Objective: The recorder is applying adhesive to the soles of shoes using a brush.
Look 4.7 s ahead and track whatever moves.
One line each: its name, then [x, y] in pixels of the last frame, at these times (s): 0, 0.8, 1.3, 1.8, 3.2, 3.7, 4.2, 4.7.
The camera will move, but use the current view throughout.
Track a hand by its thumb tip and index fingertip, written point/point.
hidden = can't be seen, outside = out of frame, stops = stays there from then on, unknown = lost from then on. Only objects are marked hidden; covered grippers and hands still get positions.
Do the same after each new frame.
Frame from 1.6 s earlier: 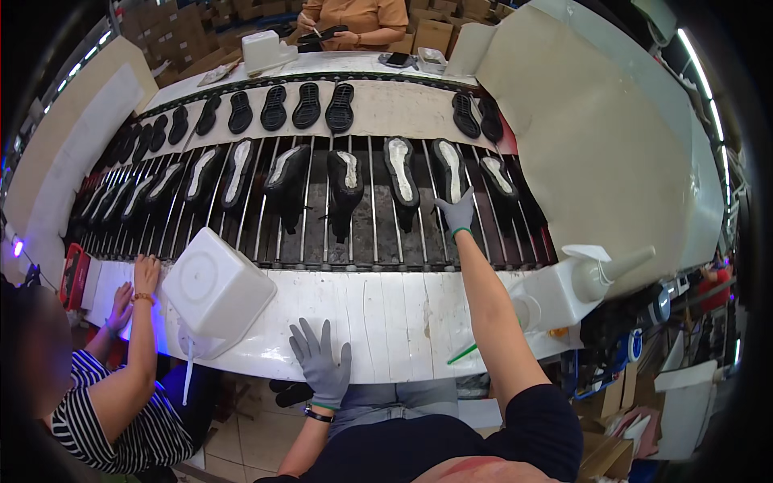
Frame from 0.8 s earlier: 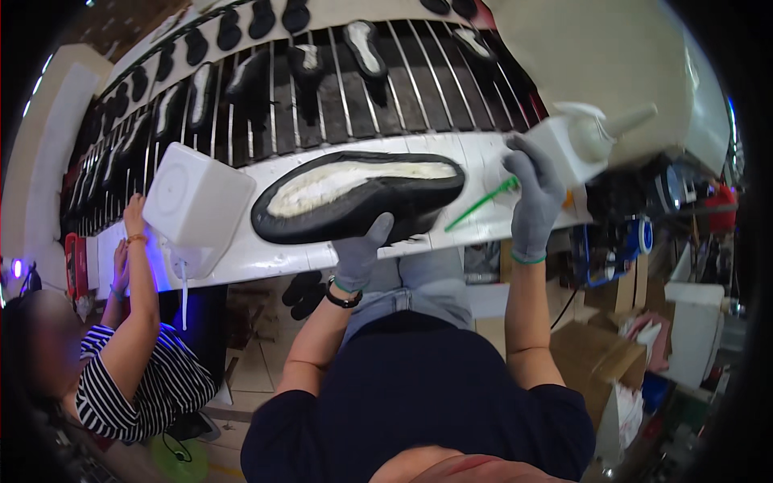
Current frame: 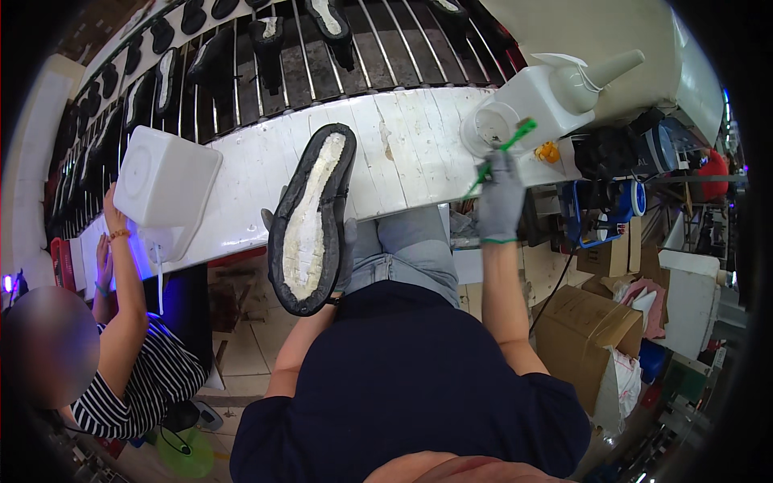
black ankle boot with white underside: [312, 220] [328, 219] [366, 214] [373, 214] [370, 214] [368, 211] [365, 209] [367, 217]
green glue brush: [500, 155] [500, 140] [479, 129] [397, 224] [397, 169] [392, 262] [386, 274] [398, 223]
left hand: [348, 224]/[319, 197] [361, 229]/[336, 192] [383, 212]/[348, 182] [381, 217]/[341, 200] [380, 209]/[347, 201] [384, 209]/[345, 191] [381, 206]/[336, 185] [385, 204]/[351, 178]
right hand: [498, 152]/[491, 144] [508, 151]/[509, 154] [493, 147]/[480, 143] [421, 237]/[409, 217] [428, 180]/[420, 171] [424, 257]/[411, 243] [413, 266]/[400, 258] [428, 229]/[415, 211]

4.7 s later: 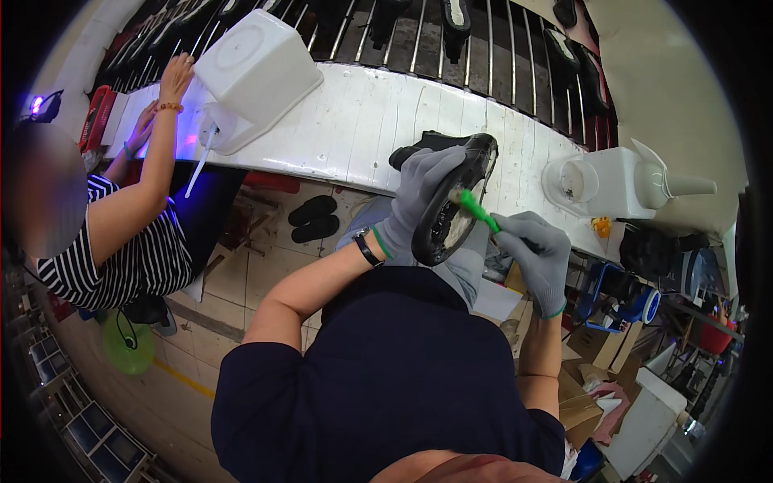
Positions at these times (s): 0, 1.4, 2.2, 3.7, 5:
black ankle boot with white underside: [454, 199] [476, 145] [406, 158] [472, 184] [475, 194]
green glue brush: [486, 217] [507, 152] [569, 196] [524, 167] [536, 148]
left hand: [471, 196]/[462, 158] [443, 169]/[479, 148] [378, 123]/[424, 131] [478, 170]/[473, 135] [486, 188]/[483, 145]
right hand: [499, 237]/[497, 216] [552, 150]/[544, 131] [572, 214]/[573, 212] [541, 193]/[541, 169] [568, 170]/[560, 146]

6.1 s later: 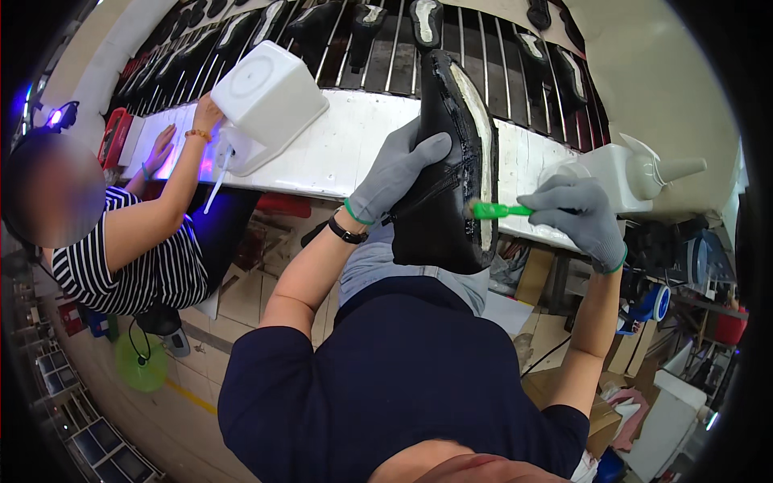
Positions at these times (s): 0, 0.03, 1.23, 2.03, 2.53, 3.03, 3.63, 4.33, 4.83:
black ankle boot with white underside: [449, 175] [449, 175] [447, 232] [440, 241] [429, 192] [423, 188] [418, 155] [416, 135] [452, 39]
green glue brush: [505, 210] [505, 216] [495, 224] [495, 224] [515, 177] [501, 245] [546, 206] [531, 184] [531, 184]
left hand: [452, 137]/[456, 137] [451, 137]/[455, 137] [473, 176]/[494, 200] [468, 241]/[482, 255] [427, 135]/[451, 151] [434, 134]/[433, 146] [401, 197]/[398, 130] [402, 164]/[420, 150] [454, 76]/[427, 57]
right hand: [534, 220]/[523, 199] [534, 225]/[523, 204] [523, 225]/[509, 205] [521, 221]/[505, 200] [536, 191]/[529, 173] [528, 235]/[518, 224] [539, 206]/[538, 200] [513, 190]/[512, 182] [505, 196]/[505, 185]

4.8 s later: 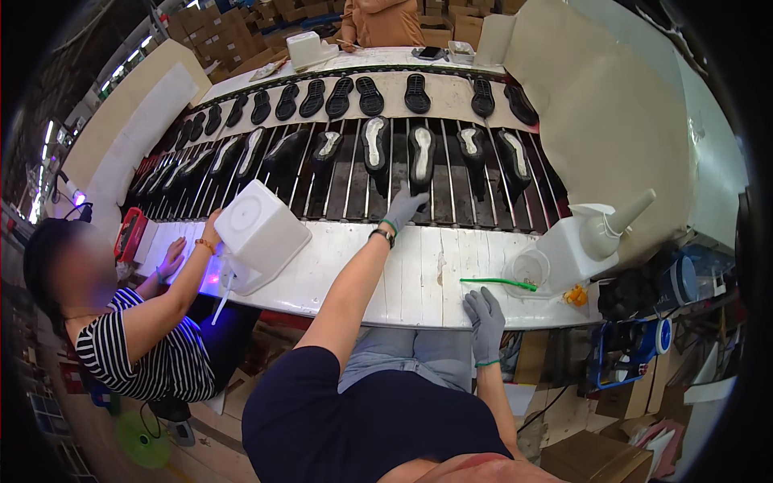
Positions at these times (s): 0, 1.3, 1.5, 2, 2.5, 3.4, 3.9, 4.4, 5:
black ankle boot with white underside: [513, 161] [520, 160] [510, 154] [450, 190] [372, 299] [381, 307] [398, 312] [423, 321] [437, 329]
green glue brush: [499, 283] [499, 283] [499, 283] [499, 283] [499, 283] [546, 281] [537, 285] [543, 272] [454, 323]
left hand: [425, 195]/[402, 179] [426, 213]/[414, 196] [389, 241]/[385, 223] [440, 265]/[436, 241] [399, 308]/[384, 285] [402, 325]/[389, 298] [420, 323]/[407, 290] [416, 321]/[408, 297] [437, 338]/[419, 312]
right hand: [479, 299]/[480, 288] [514, 179]/[542, 178] [514, 165]/[537, 163] [521, 190]/[531, 165] [503, 289]/[504, 281] [548, 302]/[547, 296] [547, 297]/[553, 295] [543, 290]/[535, 280] [469, 340]/[465, 323]

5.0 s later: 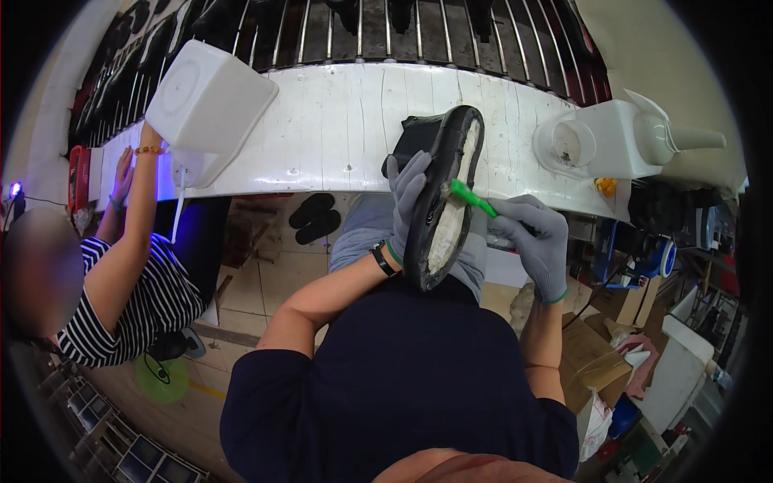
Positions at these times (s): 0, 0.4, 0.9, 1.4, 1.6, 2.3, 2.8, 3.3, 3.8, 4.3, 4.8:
black ankle boot with white underside: [443, 197] [446, 196] [443, 197] [445, 199] [445, 197] [436, 192] [449, 206] [464, 165] [467, 137] [426, 110] [413, 167]
green glue brush: [479, 203] [496, 132] [490, 139] [484, 194] [472, 226] [457, 248] [484, 237] [506, 155] [538, 67] [587, 168] [573, 162]
left hand: [441, 206]/[418, 173] [459, 202]/[428, 180] [456, 200]/[421, 178] [456, 203]/[431, 181] [456, 203]/[432, 176] [461, 204]/[430, 156] [468, 231]/[464, 159] [439, 208]/[473, 155] [439, 157]/[475, 130] [411, 138]/[421, 109] [386, 129]/[426, 134]
right hand: [495, 225]/[491, 202] [511, 154]/[511, 142] [507, 163]/[506, 155] [504, 215]/[498, 199] [492, 240]/[486, 219] [483, 260]/[475, 246] [507, 247]/[506, 223] [544, 172]/[539, 147] [565, 100]/[562, 82] [588, 186]/[592, 180] [573, 179]/[569, 172]

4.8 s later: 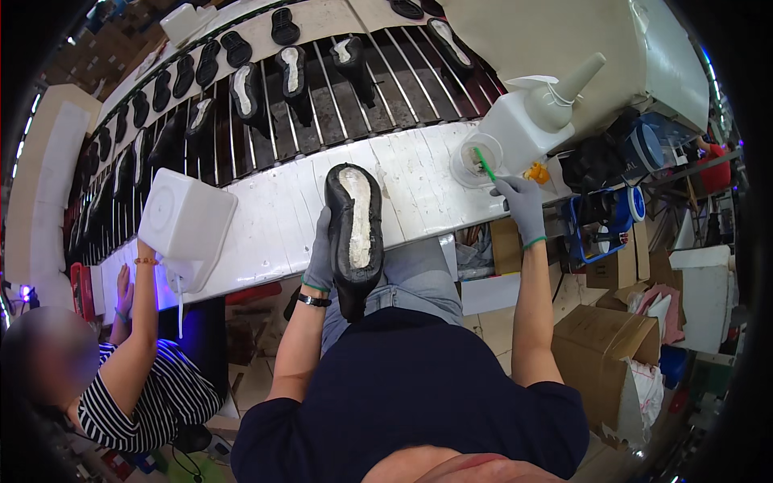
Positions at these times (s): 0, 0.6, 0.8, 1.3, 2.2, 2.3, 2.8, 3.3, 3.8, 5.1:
black ankle boot with white underside: [355, 232] [377, 222] [370, 223] [380, 232] [374, 237] [372, 238] [365, 229] [367, 231] [390, 259] [374, 249]
green glue brush: [488, 169] [445, 205] [427, 235] [408, 164] [407, 182] [411, 191] [420, 242] [430, 261] [418, 259] [371, 178]
left hand: [324, 208]/[358, 202] [341, 191]/[368, 192] [338, 193]/[362, 189] [375, 226]/[370, 192] [368, 223]/[372, 198] [361, 220]/[370, 197] [347, 210]/[360, 198] [342, 189]/[360, 189] [379, 205]/[407, 214] [356, 196]/[385, 202]
right hand: [497, 184]/[493, 180] [474, 209]/[459, 189] [461, 239]/[441, 221] [441, 178]/[423, 156] [446, 182]/[421, 165] [451, 189]/[426, 173] [456, 230]/[433, 222] [463, 247]/[437, 236] [444, 242]/[420, 235] [407, 181]/[391, 167]

